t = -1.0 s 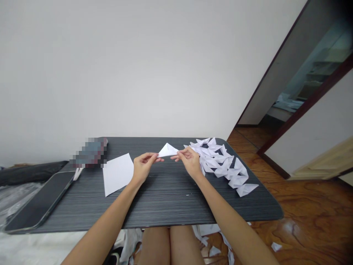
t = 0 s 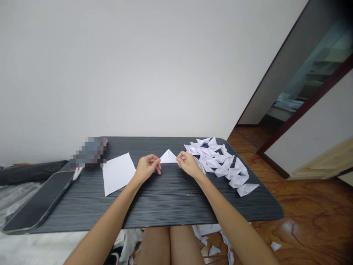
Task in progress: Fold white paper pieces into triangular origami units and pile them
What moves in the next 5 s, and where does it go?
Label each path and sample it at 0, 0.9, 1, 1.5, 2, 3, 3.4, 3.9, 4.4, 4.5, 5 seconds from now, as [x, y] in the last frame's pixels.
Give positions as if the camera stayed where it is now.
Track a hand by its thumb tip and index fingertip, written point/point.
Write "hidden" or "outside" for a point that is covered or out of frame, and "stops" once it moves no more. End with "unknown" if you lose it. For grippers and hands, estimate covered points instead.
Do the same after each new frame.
folded white paper boat: [168, 157] [169, 158] [171, 158] [167, 159] [167, 159] [166, 161] [172, 165] [172, 169] [171, 174] [170, 174] [177, 192]
left hand: [161, 160]/[161, 162] [169, 163]/[168, 153] [170, 163]/[170, 154] [164, 159]/[165, 154] [162, 157]/[162, 158] [166, 159]/[166, 153] [170, 162]/[170, 156] [167, 161]/[168, 162] [168, 164]/[169, 166] [168, 164]/[169, 164] [170, 170]/[173, 166]
right hand: [177, 159]/[178, 161] [169, 160]/[166, 160] [170, 160]/[168, 163] [170, 160]/[169, 155] [173, 160]/[170, 160] [171, 164]/[166, 151] [171, 162]/[166, 159] [171, 166]/[164, 162] [170, 166]/[169, 169] [170, 166]/[170, 170] [182, 172]/[175, 169]

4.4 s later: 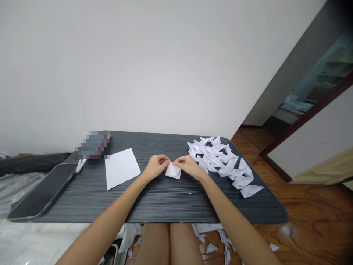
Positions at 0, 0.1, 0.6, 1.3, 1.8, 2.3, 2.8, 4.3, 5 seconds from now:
folded white paper boat: [173, 171] [173, 172] [179, 189] [176, 176] stops
left hand: [171, 161]/[171, 163] [171, 161]/[172, 161] [173, 167]/[176, 164] [171, 177]/[177, 171] [173, 190]/[180, 172] [173, 191]/[181, 174] [174, 192]/[184, 179] [170, 172]/[170, 175] [170, 171]/[168, 173]
right hand: [173, 163]/[172, 166] [173, 164]/[173, 167] [185, 170]/[178, 167] [183, 175]/[174, 169] [186, 185]/[179, 170] unknown

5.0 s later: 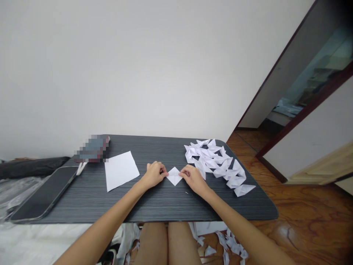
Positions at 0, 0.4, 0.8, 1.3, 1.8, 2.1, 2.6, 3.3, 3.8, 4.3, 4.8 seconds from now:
folded white paper boat: [174, 176] [174, 176] [174, 177] [175, 177] [174, 177] [177, 178] [176, 176] [174, 163] [173, 171] [174, 177] [174, 175]
left hand: [167, 173]/[165, 175] [167, 174]/[166, 176] [168, 174]/[167, 178] [168, 173]/[167, 175] [167, 174]/[171, 173] [172, 174]/[175, 178] [176, 173]/[175, 167] [171, 164]/[171, 164] [164, 172]/[168, 173] [170, 183]/[172, 184] [170, 175]/[168, 176]
right hand: [180, 173]/[180, 176] [180, 176]/[179, 175] [182, 177]/[182, 180] [182, 175]/[182, 178] [181, 177]/[181, 171] [176, 174]/[179, 172] [177, 175]/[179, 170] [180, 163]/[179, 165] [183, 171]/[178, 173] [180, 182]/[177, 184] [178, 176]/[180, 177]

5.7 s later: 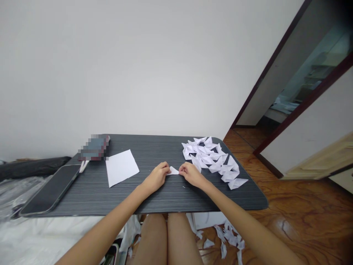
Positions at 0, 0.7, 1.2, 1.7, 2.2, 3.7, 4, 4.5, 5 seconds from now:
folded white paper boat: [173, 172] [173, 170] [174, 166] [168, 152] [169, 154] [169, 149] [171, 152] stops
left hand: [167, 171]/[171, 176] [166, 177]/[171, 177] [174, 169]/[174, 167] [169, 156]/[169, 159] [169, 155]/[172, 153] [172, 153]/[172, 153] [175, 156]/[174, 158] [175, 156]/[174, 160] [173, 155]/[172, 161]
right hand: [180, 172]/[179, 173] [182, 174]/[180, 171] [177, 171]/[176, 166] [169, 155]/[168, 151] [171, 155]/[167, 152] [171, 151]/[170, 150] [171, 150]/[170, 151] stops

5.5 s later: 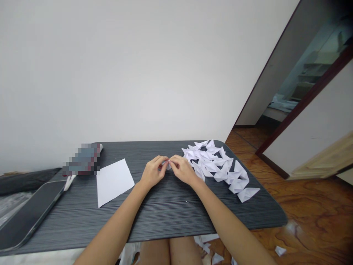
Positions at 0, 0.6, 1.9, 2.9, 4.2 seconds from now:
left hand: [168, 164]/[171, 161] [163, 159]/[166, 157] [168, 162]/[166, 157] [171, 166]/[171, 170] [165, 161]/[168, 159]
right hand: [170, 162]/[166, 166] [176, 155]/[171, 157] [175, 162]/[178, 159] [171, 167]/[170, 167] [178, 162]/[173, 156]

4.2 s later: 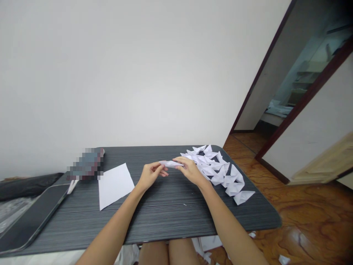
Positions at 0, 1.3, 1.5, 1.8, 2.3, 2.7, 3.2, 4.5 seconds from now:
white paper sheet: [115, 185] [114, 182] [115, 183] [116, 183] [161, 158] [169, 160] [168, 161] [172, 178]
left hand: [165, 165]/[168, 163] [135, 193]/[137, 178] [134, 194]/[136, 179] [126, 180]/[128, 180] [150, 145]/[148, 151] [155, 154]/[154, 157] [164, 160]/[165, 155] [169, 165]/[170, 166]
right hand: [177, 166]/[172, 160] [184, 165]/[179, 165] [179, 168]/[175, 170] [172, 175]/[165, 172] [179, 162]/[176, 165] [181, 158]/[180, 154] [178, 168]/[168, 156] [177, 163]/[175, 161]

